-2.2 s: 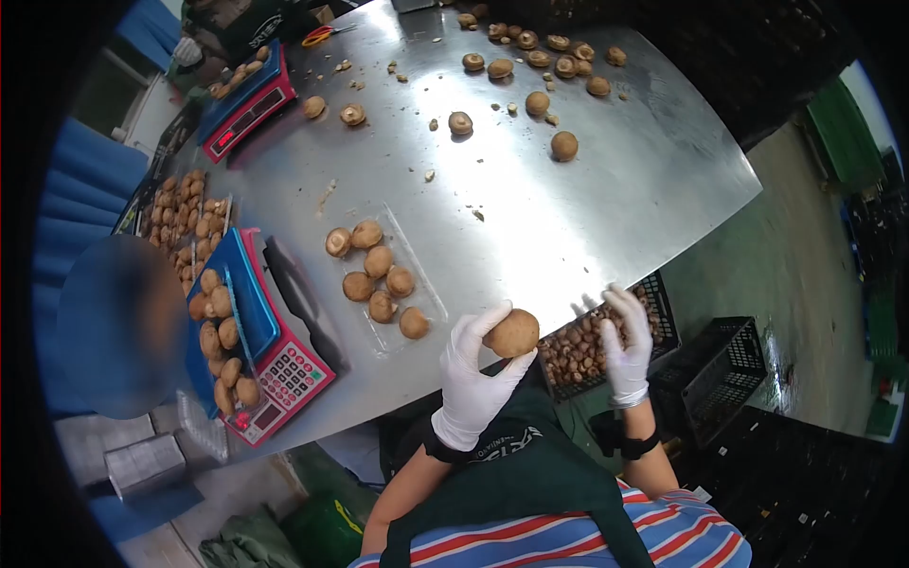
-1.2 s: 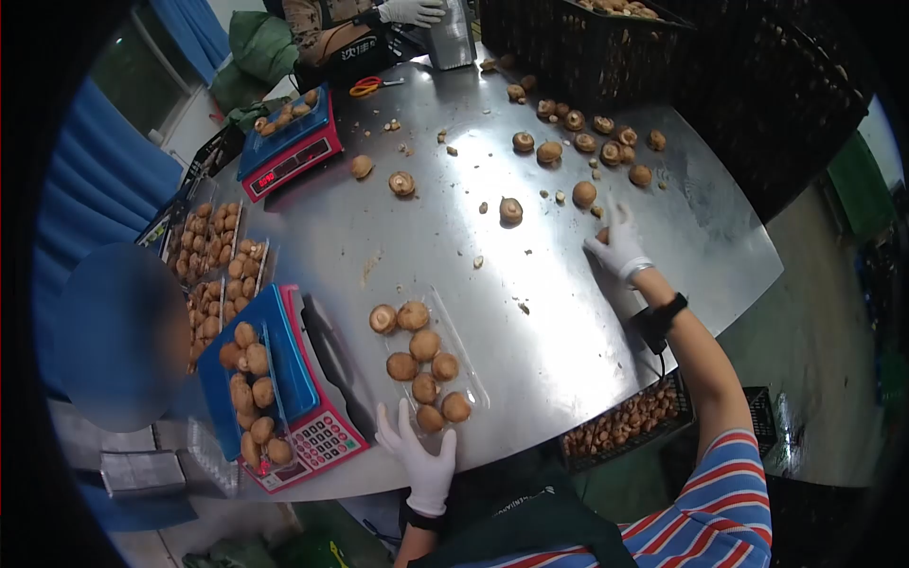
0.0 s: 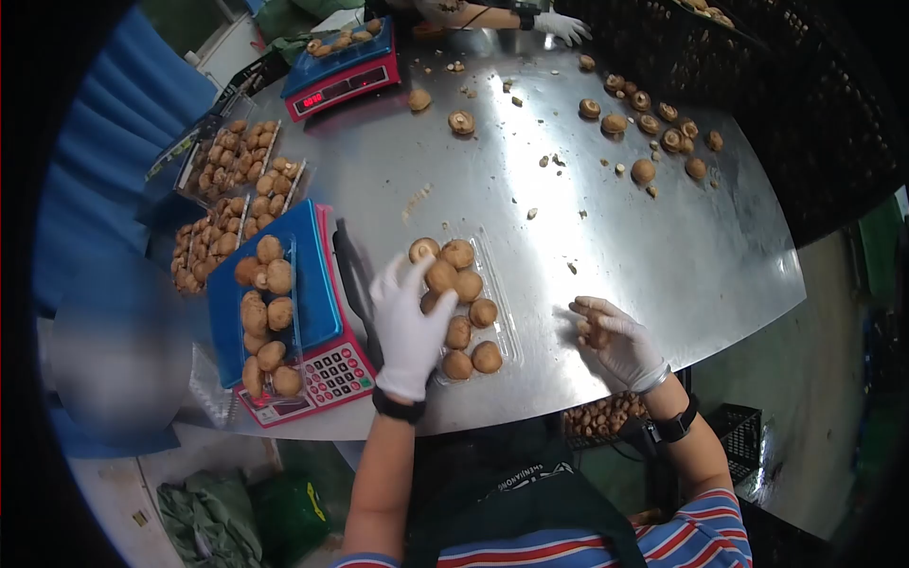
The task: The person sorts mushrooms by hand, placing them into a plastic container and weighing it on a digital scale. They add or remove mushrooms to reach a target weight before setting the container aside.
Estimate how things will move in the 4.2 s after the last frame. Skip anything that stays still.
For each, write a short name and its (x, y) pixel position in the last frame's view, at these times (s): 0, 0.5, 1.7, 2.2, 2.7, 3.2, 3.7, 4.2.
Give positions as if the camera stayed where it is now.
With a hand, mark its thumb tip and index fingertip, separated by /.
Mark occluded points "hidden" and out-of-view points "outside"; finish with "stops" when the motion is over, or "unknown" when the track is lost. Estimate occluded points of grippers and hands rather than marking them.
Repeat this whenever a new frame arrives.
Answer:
brown mushroom: (595, 331) (537, 333) hidden hidden hidden hidden hidden hidden
brown mushroom: (643, 170) (643, 170) (643, 170) (632, 182) (612, 202) (597, 349) (521, 343) hidden
brown mushroom: (614, 125) (614, 125) (614, 125) (614, 125) (587, 158) (565, 315) (485, 333) (488, 337)
left hand: (449, 298)/(429, 258) (500, 357)/(497, 298) (572, 398)/(576, 380) (576, 401)/(581, 382) (573, 401)/(576, 386) (552, 436)/(558, 425) (518, 457)/(524, 445) (394, 437)/(396, 417)
right hand: (600, 315)/(573, 302) (524, 348)/(543, 292) (702, 312)/(718, 280) (630, 132)/(628, 128) (614, 155)/(585, 176) (580, 348)/(559, 319) (499, 355)/(495, 309) (554, 327)/(559, 303)

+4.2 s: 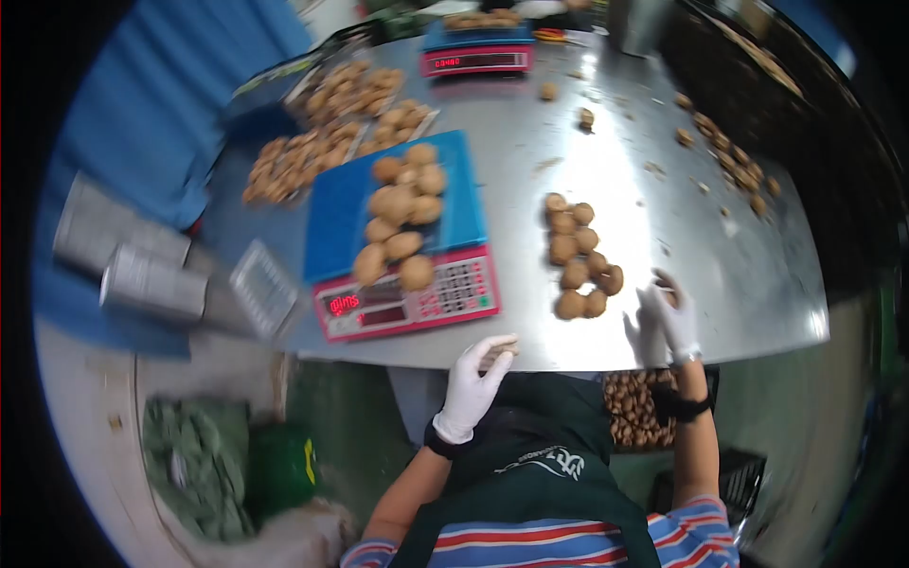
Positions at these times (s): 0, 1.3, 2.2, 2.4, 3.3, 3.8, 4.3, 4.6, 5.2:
clear plastic tray of mushrooms: (579, 257) (579, 257) (579, 257) (579, 257) (579, 257) (579, 257) (569, 244) (445, 234) (416, 225)
clear plastic tray of mushrooms: (401, 217) (435, 268) (255, 157) (271, 160) stops
brown mushroom: (570, 305) (570, 305) (570, 305) (570, 305) (570, 305) (570, 305) (555, 300) (436, 287) (404, 282)
brown mushroom: (562, 223) (562, 223) (562, 223) (562, 223) (562, 223) (562, 223) (554, 205) (419, 193) (389, 192)
brown mushroom: (609, 280) (609, 280) (609, 280) (609, 280) (616, 281) (600, 278) (604, 269) (477, 243) (450, 239)
left hand: (511, 355)/(513, 338) (395, 342)/(394, 305) (239, 184)/(246, 175) (255, 182)/(259, 175) (491, 349)/(496, 322) (552, 312)/(532, 275) (535, 309)/(522, 266) (415, 296)/(409, 262) (525, 378)/(529, 370)
right hand: (653, 290)/(656, 273) (476, 278)/(473, 245) (625, 260)/(637, 230) (625, 265)/(640, 238) (615, 294)/(626, 260) (592, 286)/(605, 259) (621, 267)/(615, 260) (508, 244)/(501, 227) (508, 320)/(499, 295)

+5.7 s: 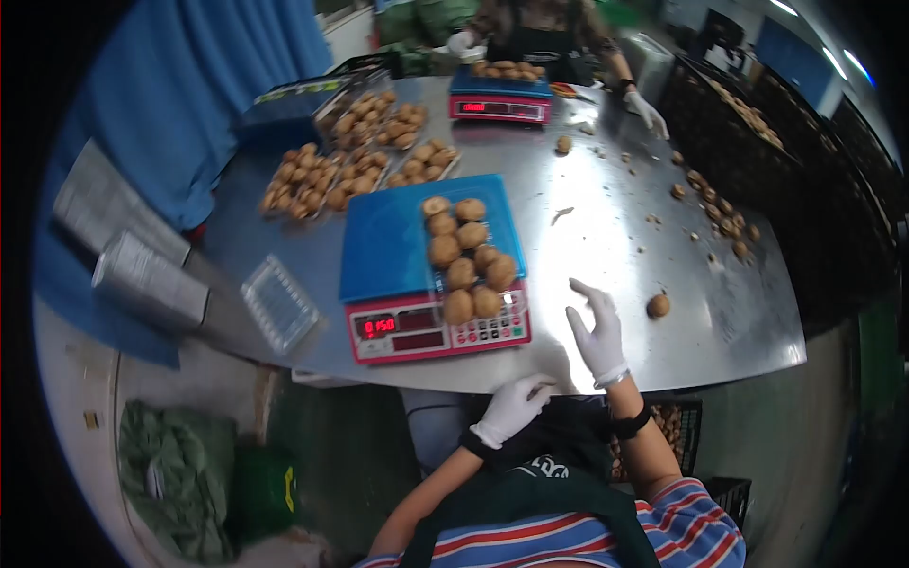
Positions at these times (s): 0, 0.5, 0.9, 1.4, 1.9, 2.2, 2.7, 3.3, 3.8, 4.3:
brown mushroom: (658, 305) (643, 266) (502, 220) (470, 236) stops
left hand: (547, 391)/(551, 384) (548, 388)/(553, 382) (548, 391)/(552, 382) (548, 393)/(552, 386) (549, 391)/(553, 382) (490, 329)/(486, 306) (475, 297)/(469, 273) (469, 270)/(463, 258) (477, 323)/(471, 314) (526, 332)/(526, 334)
right hand: (576, 310)/(581, 280) (658, 262)/(633, 259) (507, 237)/(496, 201) (517, 250)/(509, 211) (578, 336)/(573, 318) (513, 294)/(526, 246) (499, 300)/(486, 260) (495, 280)/(491, 239) (533, 280)/(535, 240) (605, 347)/(604, 328)

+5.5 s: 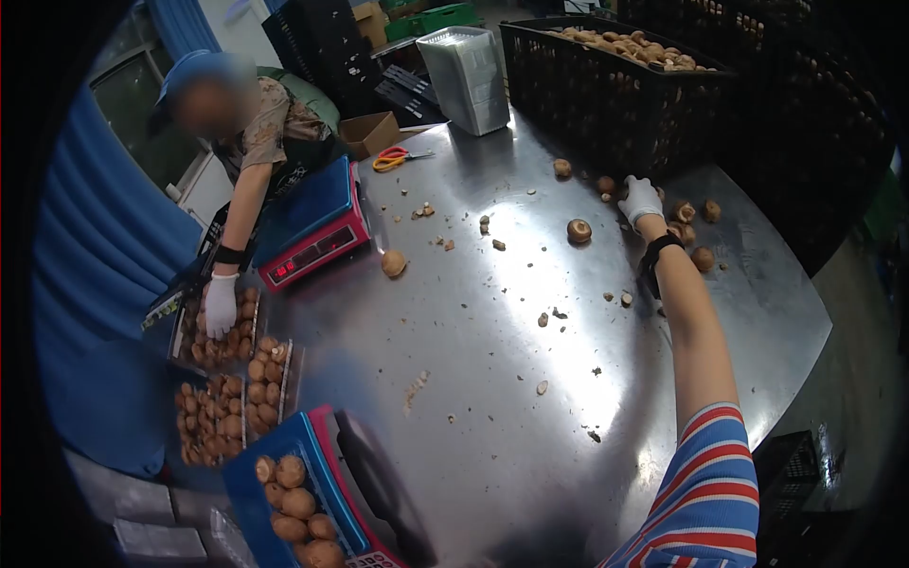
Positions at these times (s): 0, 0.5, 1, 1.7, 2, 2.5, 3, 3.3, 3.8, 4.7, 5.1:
clear plastic tray of mushrooms: (301, 511) (301, 511) (301, 511) (301, 511) (301, 511) (301, 511) (301, 511) (301, 511) (301, 511) (265, 539) (181, 451)
brown mushroom: (298, 503) (298, 503) (298, 503) (298, 503) (298, 503) (298, 503) (298, 503) (298, 503) (298, 503) (240, 537) (164, 451)
brown mushroom: (322, 554) (322, 554) (322, 554) (322, 554) (322, 554) (322, 554) (322, 554) (322, 554) (322, 554) outside hidden
brown mushroom: (578, 230) (580, 222) (508, 566) outside outside (228, 493) (263, 490) (260, 495) (255, 509) (226, 518) (156, 431)
brown mushroom: hidden hidden outside outside outside (493, 561) (489, 562) (489, 564) (437, 558) (454, 531) (452, 535)

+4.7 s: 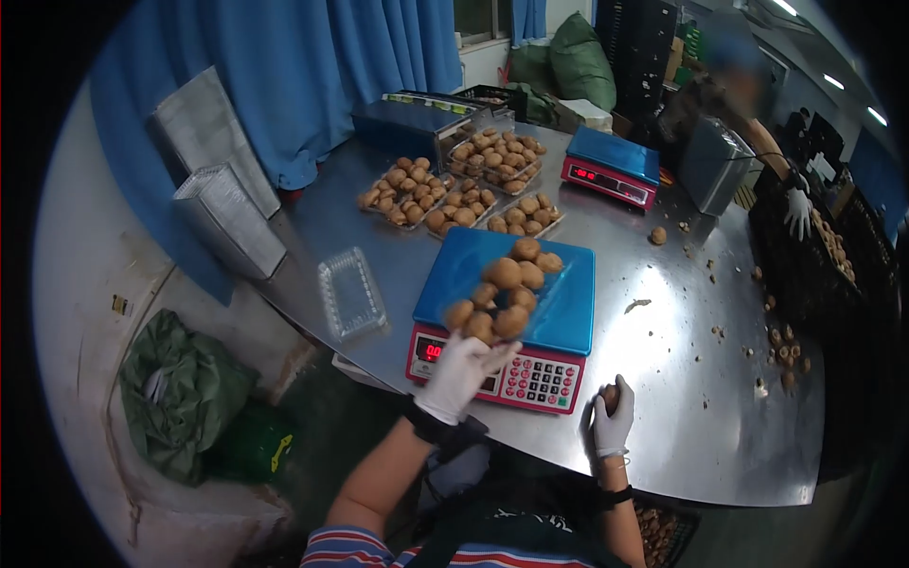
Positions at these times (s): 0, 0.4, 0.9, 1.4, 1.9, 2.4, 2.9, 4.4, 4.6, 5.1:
clear plastic tray of mushrooms: (504, 294) (426, 187) (430, 198) stops
empty clear plastic tray: (351, 294) (351, 294) (351, 294) (347, 287) (361, 276) (336, 220) (482, 266) (473, 271) stops
brown mushroom: (504, 273) (423, 171) (430, 184) (429, 182) hidden hidden hidden hidden hidden hidden
brown mushroom: (525, 250) (441, 155) (443, 170) (444, 168) hidden hidden hidden hidden hidden hidden
brown mushroom: (609, 398) (609, 399) (608, 397) (609, 399) (607, 397) (604, 396) (604, 395) (712, 519) (686, 537) hidden
left hand: (485, 346)/(489, 310) (406, 223)/(418, 215) (418, 220)/(424, 215) (385, 263)/(367, 263) (383, 289)/(382, 292) (350, 250)/(343, 256) (513, 317)/(501, 305) (579, 438)/(580, 436) (577, 436)/(579, 434) (575, 446)/(577, 446)
right hand: (599, 400)/(618, 378) (600, 401)/(616, 379) (599, 400)/(614, 379) (598, 401)/(615, 379) (600, 399)/(613, 379) (600, 398)/(616, 378) (599, 397)/(616, 379) (698, 512)/(725, 510) (679, 550)/(696, 557) (690, 447)/(715, 448)

